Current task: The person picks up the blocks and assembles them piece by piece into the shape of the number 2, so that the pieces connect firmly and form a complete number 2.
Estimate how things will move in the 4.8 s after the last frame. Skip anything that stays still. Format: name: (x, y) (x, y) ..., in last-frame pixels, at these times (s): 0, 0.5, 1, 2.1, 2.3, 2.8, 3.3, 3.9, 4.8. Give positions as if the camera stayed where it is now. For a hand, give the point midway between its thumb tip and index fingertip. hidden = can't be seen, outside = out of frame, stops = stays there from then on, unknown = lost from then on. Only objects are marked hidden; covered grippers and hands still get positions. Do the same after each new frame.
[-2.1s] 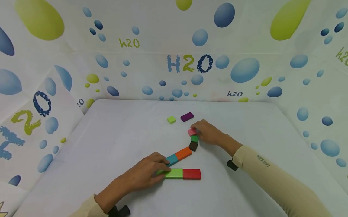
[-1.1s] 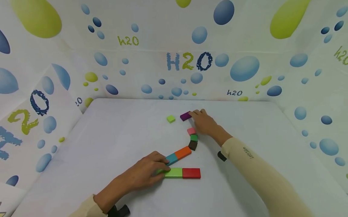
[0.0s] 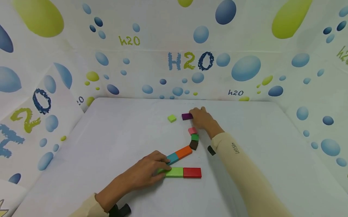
purple rectangular block: (188, 116) (188, 118) (188, 118) (181, 125) (180, 126) (180, 128) stops
right hand: (187, 117) (189, 120) (189, 120) (181, 126) (180, 126) (180, 129) (181, 128) (181, 129) (180, 134)

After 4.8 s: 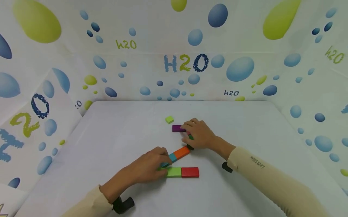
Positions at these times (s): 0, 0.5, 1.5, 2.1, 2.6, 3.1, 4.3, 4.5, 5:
left hand: (165, 168) (166, 151) (169, 121) (164, 116) (165, 117) (164, 120) (164, 120) (163, 121) (163, 124)
right hand: (177, 133) (177, 159) (179, 163) (178, 163) unknown

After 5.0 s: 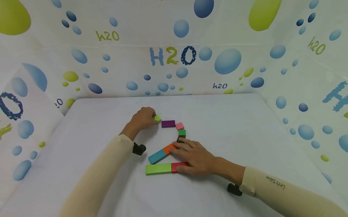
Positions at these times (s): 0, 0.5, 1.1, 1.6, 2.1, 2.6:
left hand: (152, 119) (149, 122) (151, 125) stops

